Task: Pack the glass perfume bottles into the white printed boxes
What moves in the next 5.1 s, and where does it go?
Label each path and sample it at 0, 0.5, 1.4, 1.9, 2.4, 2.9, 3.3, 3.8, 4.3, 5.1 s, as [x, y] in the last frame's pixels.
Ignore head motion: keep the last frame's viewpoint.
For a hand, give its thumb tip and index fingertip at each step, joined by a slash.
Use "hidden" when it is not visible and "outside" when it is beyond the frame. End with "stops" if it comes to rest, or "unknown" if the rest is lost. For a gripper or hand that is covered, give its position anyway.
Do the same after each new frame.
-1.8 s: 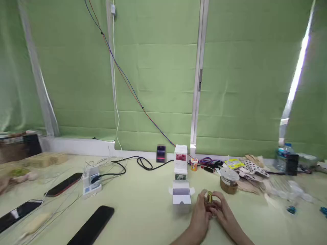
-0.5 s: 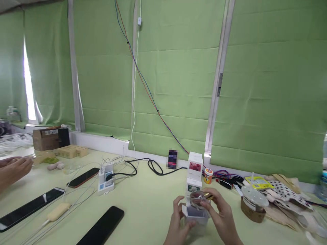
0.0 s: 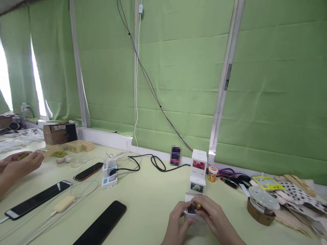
left hand: [195, 219]/[194, 205] [195, 220]/[193, 208] [193, 223]/[193, 209] [192, 222]/[196, 211] [191, 222]/[189, 206] [192, 219]/[193, 213] [192, 219]/[188, 208] [191, 219]/[194, 207] [189, 221]/[196, 214] [188, 220]/[194, 217]
right hand: [200, 210]/[191, 203] [200, 213]/[196, 216] [203, 208]/[198, 210] [210, 196]/[207, 196] [204, 206]/[202, 194] [202, 208]/[194, 200] [199, 208]/[191, 202] [200, 209]/[192, 204] [200, 206]/[191, 203] [205, 214]/[192, 203]

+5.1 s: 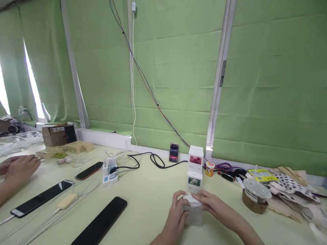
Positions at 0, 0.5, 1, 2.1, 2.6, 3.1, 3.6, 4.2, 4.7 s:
white box with red flower print: [194, 210] [193, 212] [194, 212] [193, 210] [191, 211] [193, 199] [193, 167] stops
left hand: [185, 212]/[191, 209] [186, 211]/[191, 210] [187, 211]/[191, 210] [188, 211]/[190, 206] [192, 215]/[185, 195] [185, 202]/[178, 183] [181, 156]/[191, 156] [188, 162]/[187, 157] [189, 174]/[191, 165]
right hand: [200, 205]/[189, 196] [200, 206]/[190, 194] [202, 204]/[190, 195] [202, 205]/[192, 199] [199, 216]/[198, 192] [198, 202]/[197, 191] [196, 169]/[199, 163] [198, 168]/[202, 161] [206, 176]/[201, 169]

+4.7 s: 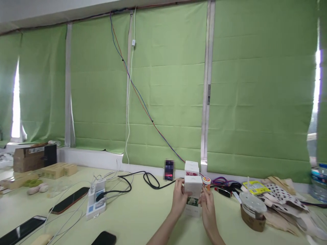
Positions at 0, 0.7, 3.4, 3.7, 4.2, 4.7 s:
white box with red flower print: [193, 186] [201, 209] [193, 183] stops
left hand: [188, 193]/[189, 183] [180, 181]/[185, 184] [156, 206]/[168, 199] [148, 212]/[162, 201] [165, 206]/[170, 201] unknown
right hand: [205, 193]/[200, 186] [204, 196]/[197, 195] unknown

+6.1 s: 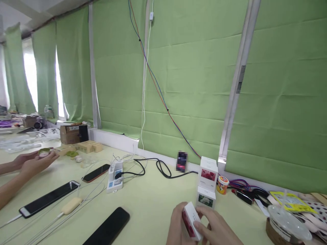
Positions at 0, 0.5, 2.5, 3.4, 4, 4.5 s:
white box with red flower print: [192, 222] [195, 230] hidden [141, 189] stops
white cardboard box insert: hidden hidden [184, 241] [187, 230] [194, 234] [186, 222]
left hand: [200, 227]/[193, 208] outside/[204, 222] unknown
right hand: [195, 223]/[191, 219] [205, 224]/[193, 225] [185, 227]/[183, 215] [189, 222]/[187, 220] outside [201, 223]/[195, 226]

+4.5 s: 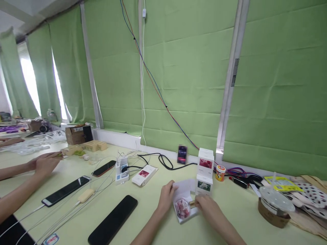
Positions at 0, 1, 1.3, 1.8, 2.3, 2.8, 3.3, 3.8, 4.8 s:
oval glass perfume bottle with gold cap: [183, 208] [194, 223] [196, 223] [203, 221] [254, 222] [263, 226] stops
white box with red flower print: [205, 163] [205, 163] [205, 163] [205, 163] [205, 163] [206, 161] [219, 178] [213, 230] [209, 228]
white cardboard box insert: [185, 200] [160, 163] stops
left hand: [179, 186]/[177, 192] [182, 201]/[181, 190] outside/[201, 216] [209, 242]/[204, 213] [258, 237]/[248, 218] [217, 170]/[203, 159] [224, 185]/[209, 164] outside/[221, 218] [209, 244]/[207, 202]
right hand: [200, 204]/[195, 206] [210, 234]/[204, 227] [208, 232]/[205, 231] [221, 228]/[220, 227] [268, 228]/[261, 222] [275, 216]/[271, 204] [243, 207]/[244, 192] [222, 234]/[215, 226] [217, 222]/[210, 224]

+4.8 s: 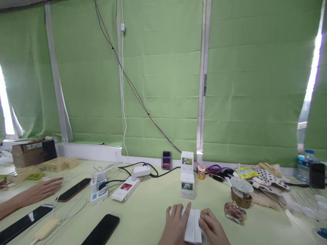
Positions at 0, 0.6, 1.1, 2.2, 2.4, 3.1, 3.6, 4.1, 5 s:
white box with red flower print: [192, 227] [169, 214] [175, 206] [141, 170] stops
white cardboard box insert: hidden [201, 228] [209, 229] [209, 229] [206, 228] [199, 225] [195, 225] [158, 190] [121, 173]
oval glass perfume bottle with gold cap: hidden [196, 234] hidden hidden hidden [197, 226] [195, 234] [201, 237] [200, 233]
left hand: outside/[191, 204] [169, 232]/[171, 200] [165, 203]/[180, 200] [165, 182]/[167, 182] [186, 217]/[182, 203] [188, 211]/[189, 212] [183, 211]/[180, 203] [147, 182]/[142, 180] [200, 244]/[205, 222]
right hand: [199, 219]/[194, 224] [211, 216]/[215, 225] [191, 215]/[191, 215] [181, 231]/[180, 229] unknown

